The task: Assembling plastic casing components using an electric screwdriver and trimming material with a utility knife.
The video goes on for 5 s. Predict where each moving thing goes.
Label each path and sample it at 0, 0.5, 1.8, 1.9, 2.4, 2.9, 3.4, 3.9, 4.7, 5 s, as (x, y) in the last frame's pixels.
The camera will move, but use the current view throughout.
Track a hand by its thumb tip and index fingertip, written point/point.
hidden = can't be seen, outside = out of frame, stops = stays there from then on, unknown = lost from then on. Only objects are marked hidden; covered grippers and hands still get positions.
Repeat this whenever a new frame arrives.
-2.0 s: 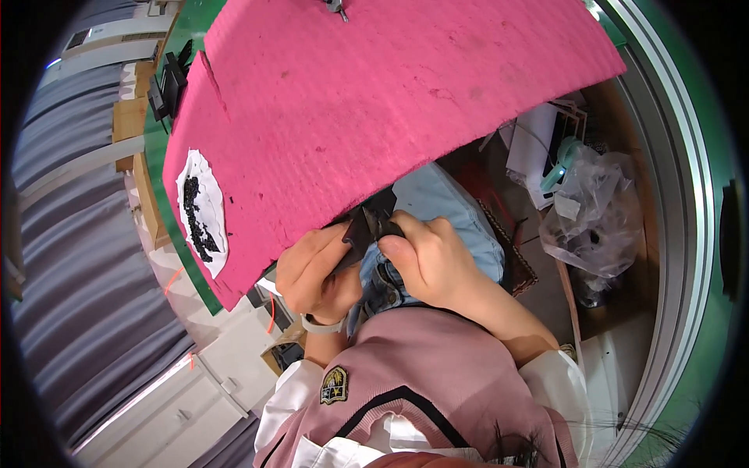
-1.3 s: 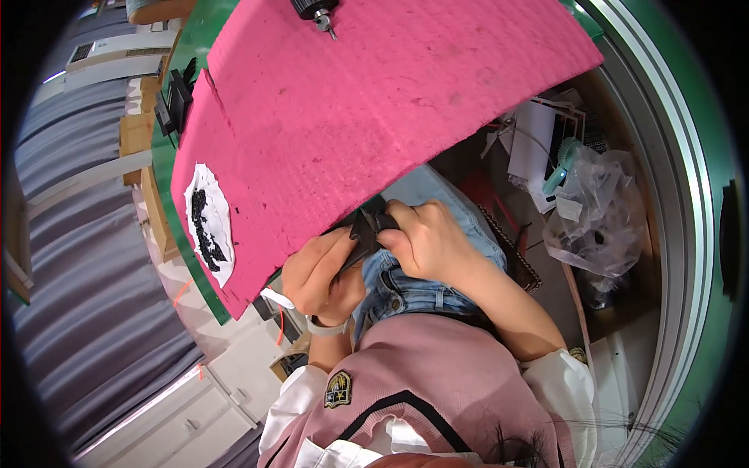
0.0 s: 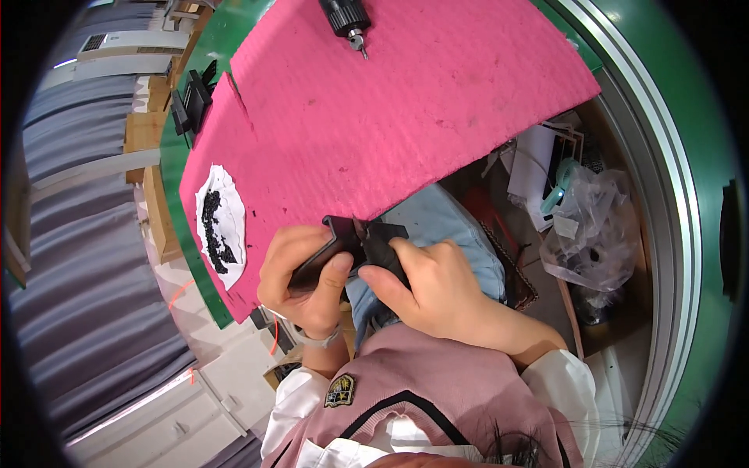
black plastic casing: (346, 240) (355, 239) (366, 235) (366, 239) (366, 238) (369, 237) (370, 237) (369, 238) (368, 244) (358, 282)
tape-wrapped utility knife: (383, 255) (385, 249) (391, 232) (392, 235) (391, 229) (390, 232) (396, 247) (404, 257) (393, 256) (444, 285)
left hand: (354, 248)/(331, 238) (347, 243)/(320, 247) (366, 235)/(344, 237) (375, 240)/(346, 239) (366, 239)/(342, 239) (381, 258)/(350, 245) (374, 263)/(340, 253) (377, 266)/(338, 255) (377, 268)/(348, 254) (355, 338)/(319, 304)
right hand: (359, 279)/(400, 271) (371, 272)/(410, 272) (390, 257)/(405, 252) (385, 261)/(389, 252) (393, 245)/(402, 246) (390, 245)/(392, 268) (399, 255)/(402, 277) (395, 274)/(407, 275) (399, 255)/(385, 283) (402, 319)/(427, 272)

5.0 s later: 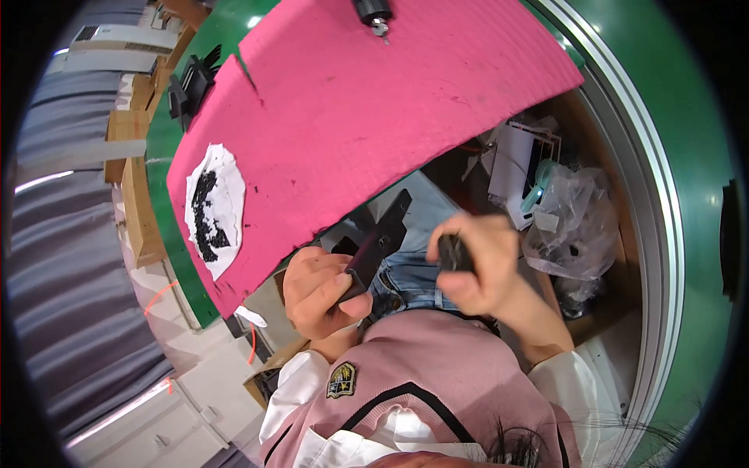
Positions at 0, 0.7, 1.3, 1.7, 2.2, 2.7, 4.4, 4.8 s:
black plastic casing: (374, 247) (286, 277) (283, 290) (285, 291) (273, 318) (250, 348) hidden hidden
tape-wrapped utility knife: (453, 253) (351, 71) stops
left hand: (372, 306)/(334, 272) (263, 323)/(259, 284) (245, 296)/(260, 277) (238, 281)/(263, 273) (228, 281)/(255, 287) (212, 332)/(239, 325) (318, 444)/(317, 438) (325, 415)/(325, 414)
right hand: (419, 282)/(438, 240) (310, 288)/(299, 250) (305, 272)/(308, 265) (304, 271)/(299, 262) (279, 300)/(269, 292) (251, 332)/(246, 327) (330, 334)/(324, 331) (324, 330)/(318, 328)

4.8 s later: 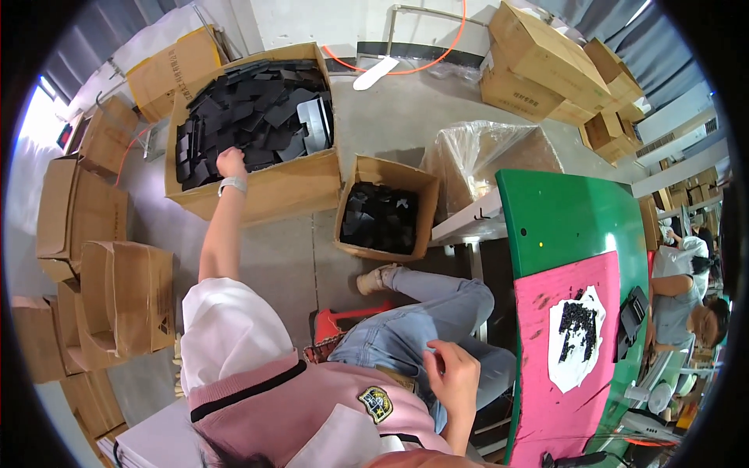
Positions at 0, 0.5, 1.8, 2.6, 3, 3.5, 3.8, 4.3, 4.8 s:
tape-wrapped utility knife: (548, 460) (548, 460) (595, 414) stops
black electric screwdriver: (579, 460) (579, 460) (579, 460) (579, 460) (579, 460) (579, 460) (579, 460) (571, 456) outside
black plastic casing: (628, 313) (628, 313) (631, 312) (571, 403) (562, 405) (566, 404) (572, 410) stops
small black cover plate: (590, 444) (590, 444) (590, 444) (582, 427) (572, 409) stops
left hand: (236, 147)/(237, 144) (301, 100)/(297, 92) (623, 308)/(639, 305) (555, 398)/(569, 403) (532, 410)/(551, 406) (540, 404)/(551, 406) (580, 339)/(593, 332) (591, 314)/(594, 312) (584, 407)/(589, 403)
right hand: (427, 353)/(433, 348) (453, 384)/(458, 379) (594, 412)/(599, 411) (578, 425)/(593, 424) (561, 407)/(577, 408) (562, 410)/(584, 405) (582, 448)/(592, 451) (580, 448)/(576, 462) outside

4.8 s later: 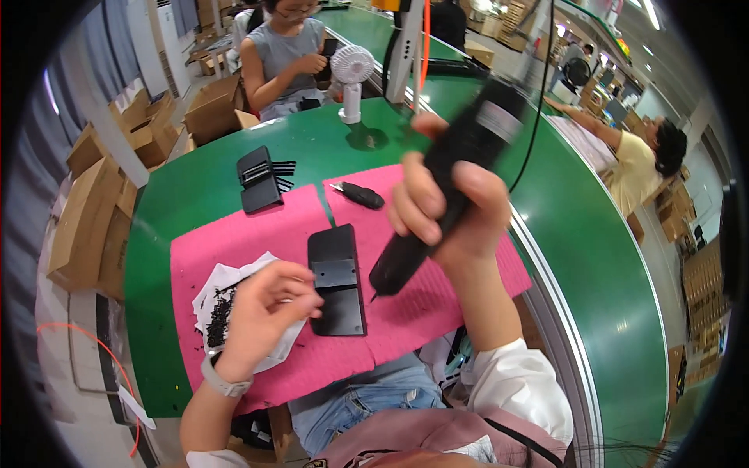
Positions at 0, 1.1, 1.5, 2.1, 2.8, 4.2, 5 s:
black electric screwdriver: (451, 181) (469, 232) (495, 236) (518, 235) (518, 228) (413, 256) (397, 267)
black plastic casing: (336, 281) (336, 281) (335, 284) (333, 286) (347, 291) (331, 300) (332, 298)
small black cover plate: (335, 274) (335, 274) (336, 274) (338, 274) (363, 284) (333, 293) (322, 298)
small black screw: hidden (353, 284) (379, 274) (409, 261) hidden (336, 292) hidden
left hand: (309, 299)/(308, 282) (314, 271)/(293, 265) (330, 273)/(309, 260) (334, 270)/(312, 257) (356, 279)/(342, 250) (346, 284)/(332, 249) (346, 285)/(322, 251)
right hand: (474, 173)/(424, 120) (559, 215)/(515, 174) (588, 231)/(549, 177) (591, 243)/(557, 188) (573, 233)/(527, 178) (459, 280)/(411, 225) (411, 286)/(390, 235)

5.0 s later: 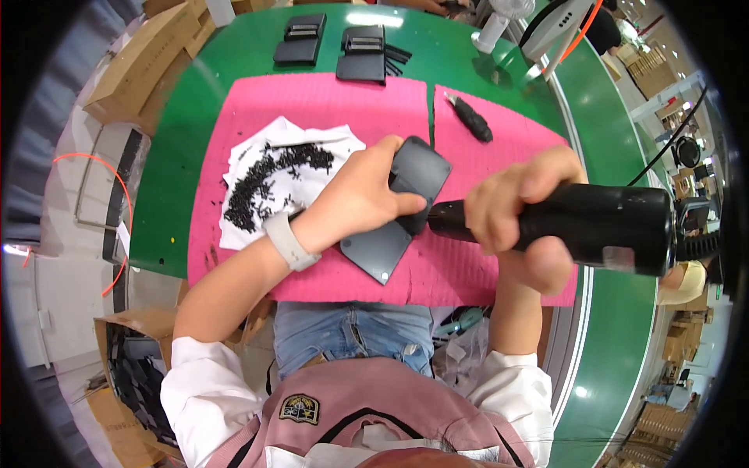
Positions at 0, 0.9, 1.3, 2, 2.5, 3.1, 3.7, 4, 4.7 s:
black electric screwdriver: (559, 225) (597, 193) (636, 242) (618, 228) (587, 194) (514, 131) (482, 101) (476, 95) (566, 130)
small black cover plate: (407, 207) (479, 220) hidden hidden hidden (395, 202) (394, 206) (396, 205) (402, 201)
left hand: (419, 205)/(411, 157) (278, 155)/(278, 151) (371, 215)/(369, 214) (377, 225)/(374, 218) (377, 245)/(378, 214) (378, 191)/(373, 175) (379, 196)/(378, 181) (379, 197)/(377, 179) (379, 205)/(376, 167)
right hand: (556, 255)/(546, 182) (556, 192)/(535, 147) (626, 237)/(597, 177) (596, 232)/(567, 173) (605, 182)/(563, 137) (476, 135)/(457, 84) (409, 120)/(420, 89) (397, 125)/(411, 98) (545, 105)/(539, 67)

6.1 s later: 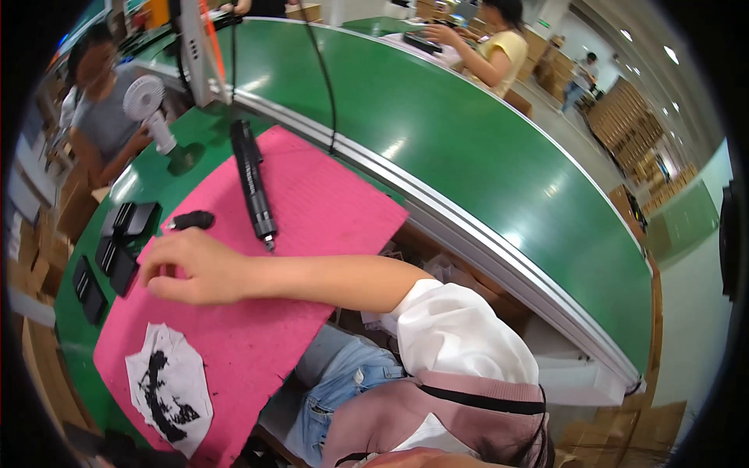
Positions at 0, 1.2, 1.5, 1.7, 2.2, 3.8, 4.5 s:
black plastic casing: (131, 219) (131, 219) (131, 219) (131, 212) (91, 305) (150, 356) (151, 340)
left hand: (110, 462)/(98, 442) outside outside outside (87, 323)/(95, 308) (131, 361)/(130, 335) (139, 353)/(137, 325)
right hand: (150, 312)/(147, 307) (190, 292)/(191, 288) (143, 267)/(130, 254) (148, 223)/(133, 195) (128, 289)/(99, 280) (163, 345)/(147, 332) (172, 344)/(136, 333)

